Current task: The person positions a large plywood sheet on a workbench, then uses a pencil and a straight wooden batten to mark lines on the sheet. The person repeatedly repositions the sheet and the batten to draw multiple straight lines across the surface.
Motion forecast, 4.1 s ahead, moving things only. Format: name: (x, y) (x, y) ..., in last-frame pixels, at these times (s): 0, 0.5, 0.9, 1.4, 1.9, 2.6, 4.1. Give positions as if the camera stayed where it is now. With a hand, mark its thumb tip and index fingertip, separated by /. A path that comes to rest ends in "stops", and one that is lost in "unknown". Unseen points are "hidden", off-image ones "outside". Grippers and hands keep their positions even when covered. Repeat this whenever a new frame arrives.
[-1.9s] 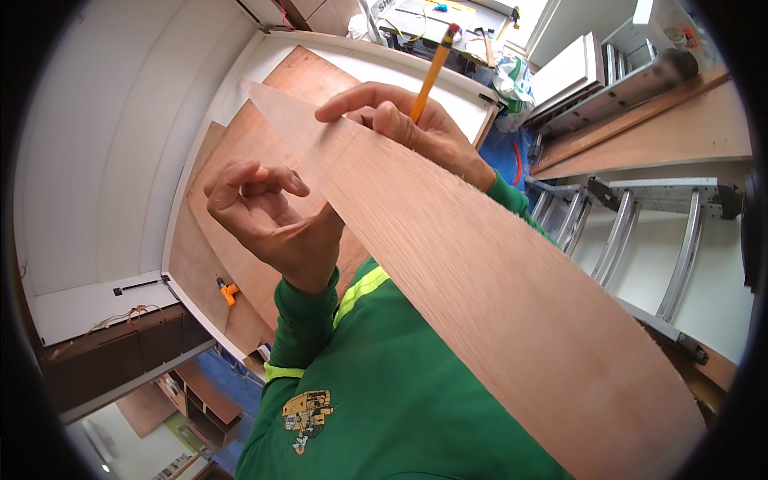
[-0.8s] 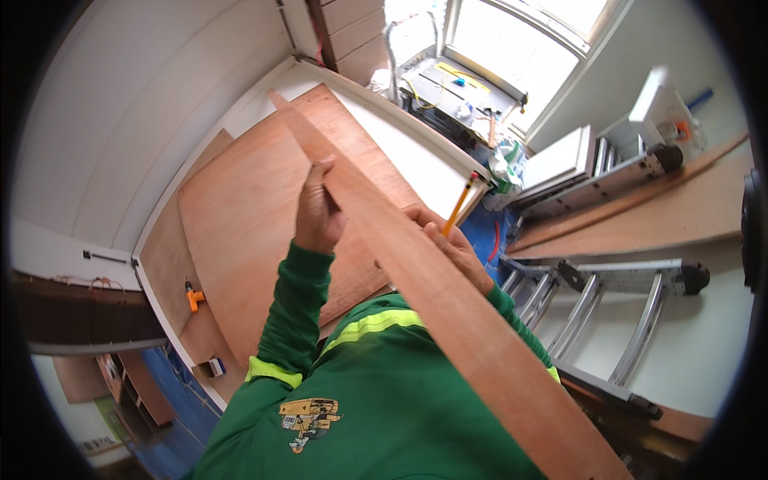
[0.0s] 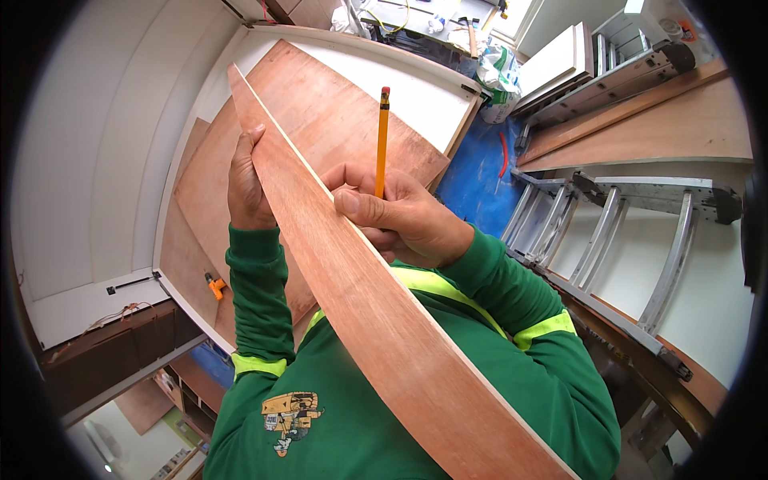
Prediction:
long wooden batten: (336, 264) outside (226, 209) (245, 282) (313, 242) (312, 223) (271, 222)
yellow pencil: (383, 144) outside (285, 101) (289, 147) (302, 199) (337, 237) (294, 141)
left hand: (261, 123)/(276, 123) (135, 74)/(173, 33) unknown
right hand: (340, 186)/(315, 199) outside unknown

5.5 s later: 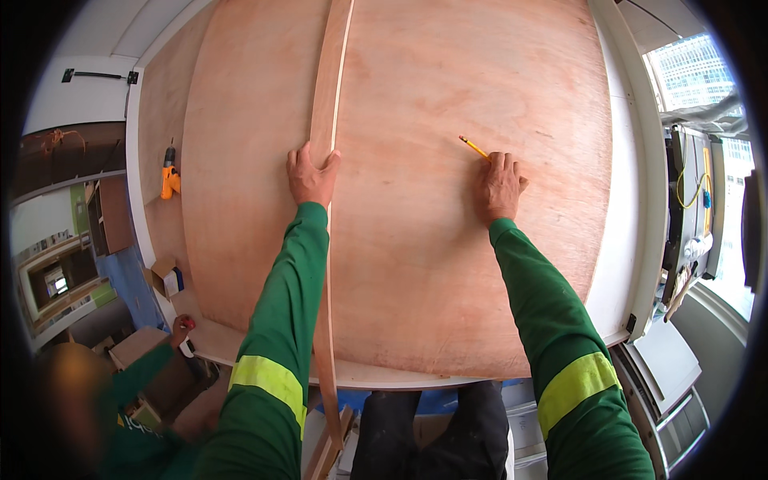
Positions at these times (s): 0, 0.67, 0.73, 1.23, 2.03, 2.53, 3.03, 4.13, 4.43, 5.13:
long wooden batten: (323, 142) (324, 327) (324, 336) (328, 345) (325, 342) (323, 342) (324, 342) (319, 222) (325, 161) (327, 169)
yellow pencil: (476, 149) (486, 127) (486, 125) (494, 111) (492, 112) (493, 107) (492, 109) (479, 133) (476, 137) (480, 148)
left hand: (338, 151)/(308, 141) (337, 351)/(307, 336) (340, 357)/(312, 344) (339, 355)/(317, 346) (338, 350)/(318, 345) (336, 351)/(316, 346) (335, 351)/(315, 346) (322, 258)/(284, 243) (343, 136)/(299, 122) (335, 76)/(325, 59)
right hand: (487, 160)/(490, 157) (492, 144)/(499, 138) (490, 143)/(497, 136) (496, 130)/(507, 121) (494, 130)/(507, 119) (496, 128)/(509, 117) (492, 128)/(507, 115) (488, 147)/(492, 146) (484, 149)/(489, 150) (487, 159)/(492, 158)

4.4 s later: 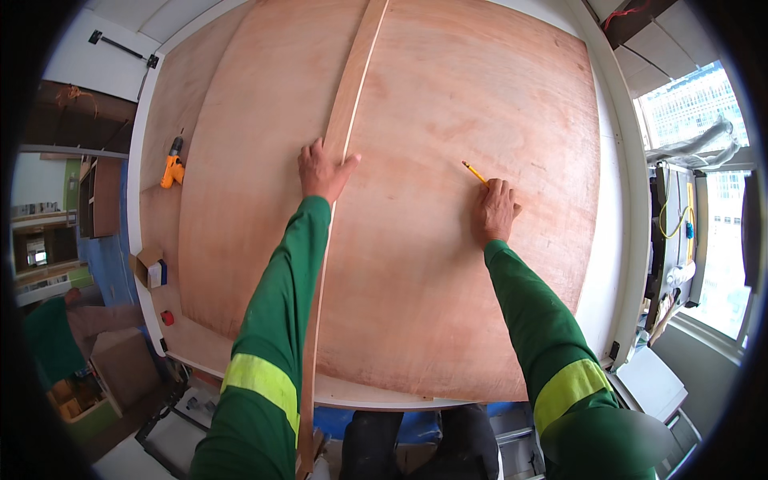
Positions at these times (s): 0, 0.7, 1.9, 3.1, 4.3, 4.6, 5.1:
long wooden batten: (332, 180) (333, 186) (319, 278) stops
yellow pencil: (476, 174) (479, 184) outside hidden (321, 406) (327, 395) (375, 355)
left hand: (354, 158)/(313, 139) (353, 101)/(346, 83) (355, 112)/(347, 92) (363, 99)/(354, 81) (360, 84)/(353, 69) (358, 85)/(352, 70) (364, 81)/(354, 67)
right hand: (483, 185)/(487, 186) (485, 194)/(489, 194) outside (392, 39)/(397, 39) (325, 417)/(326, 412) (324, 392)/(327, 389) (367, 359)/(370, 345)

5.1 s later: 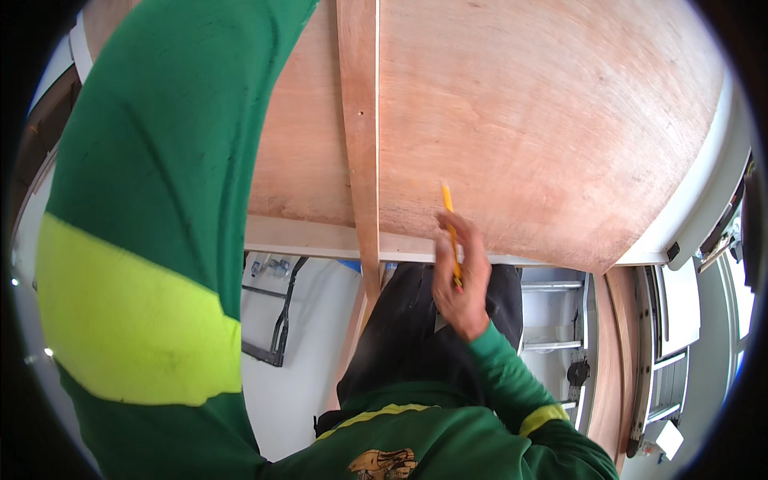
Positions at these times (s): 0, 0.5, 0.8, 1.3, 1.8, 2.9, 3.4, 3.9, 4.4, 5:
long wooden batten: (361, 120) (357, 79) (325, 123) (355, 136) (637, 384) (575, 460) (627, 421) (638, 369) (644, 364) (637, 369)
yellow pencil: (452, 234) (485, 292) (499, 303) (540, 317) outside outside outside (614, 461) (605, 464) (609, 365)
right hand: (442, 240)/(445, 221) (478, 307)/(481, 297) (497, 312)/(499, 302) (531, 324)/(529, 310) outside outside outside (637, 457)/(628, 449) (629, 446)/(611, 454) (592, 353)/(612, 358)

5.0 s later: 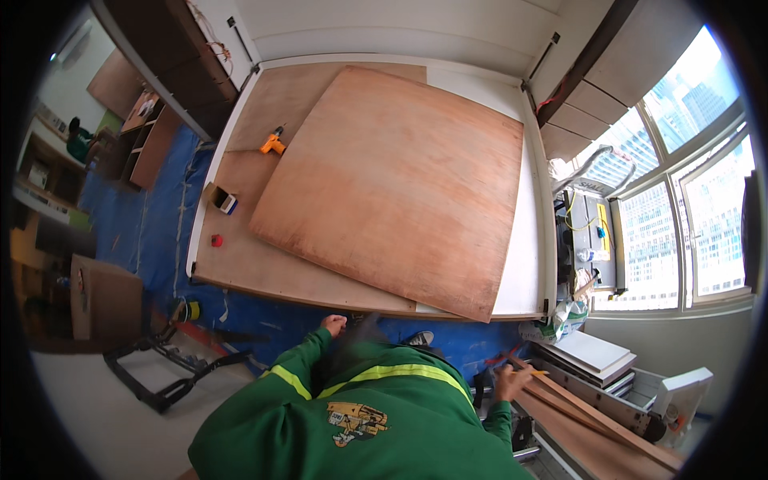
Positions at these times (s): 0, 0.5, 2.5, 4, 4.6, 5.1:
yellow pencil: (536, 373) (511, 359) hidden hidden hidden (651, 99)
large plywood sheet: (398, 186) (398, 186) (430, 157) (462, 62) (459, 61) (457, 71)
left hand: (347, 315)/(347, 318) (322, 291)/(323, 305) (372, 207)/(385, 217) outside outside outside/(422, 28)
right hand: (512, 369)/(534, 367) (487, 353)/(493, 355) (630, 260)/(640, 261) (626, 63)/(641, 62) (623, 65)/(640, 65) (619, 106)/(636, 99)

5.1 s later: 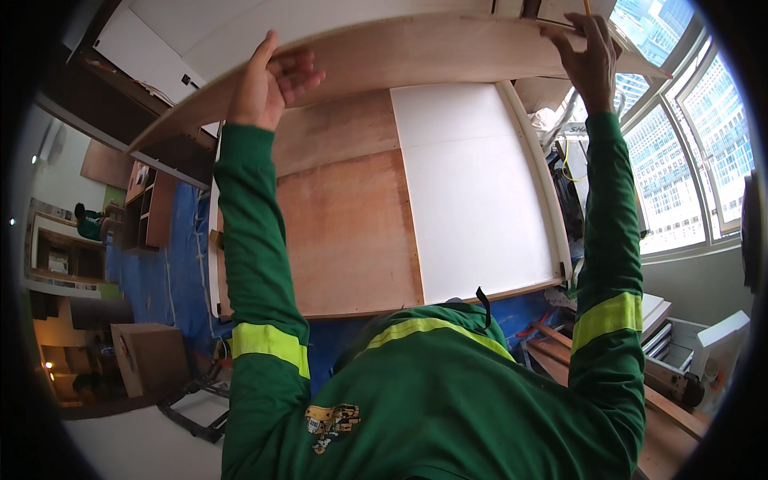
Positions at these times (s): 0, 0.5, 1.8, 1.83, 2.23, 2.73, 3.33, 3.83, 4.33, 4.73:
large plywood sheet: (402, 54) (394, 149) (360, 199) (352, 199) (370, 194) (370, 182) (381, 170) (379, 173) (382, 162) (379, 148)
left hand: (264, 32)/(295, 50) (337, 203)/(343, 199) (230, 270)/(218, 277) (228, 271)/(218, 279) (232, 273)/(235, 286) (212, 271)/(216, 280) (269, 295)/(279, 305) (271, 288)/(276, 294) (266, 273)/(270, 280) (259, 246)/(261, 252)
right hand: (550, 31)/(568, 16) (613, 206)/(632, 205) (588, 279)/(578, 273) (584, 279)/(574, 273) (589, 273)/(580, 268) (560, 250)/(552, 246) (553, 253)/(549, 247) (555, 237)/(548, 235) (537, 220)/(530, 218) (526, 195)/(520, 196)

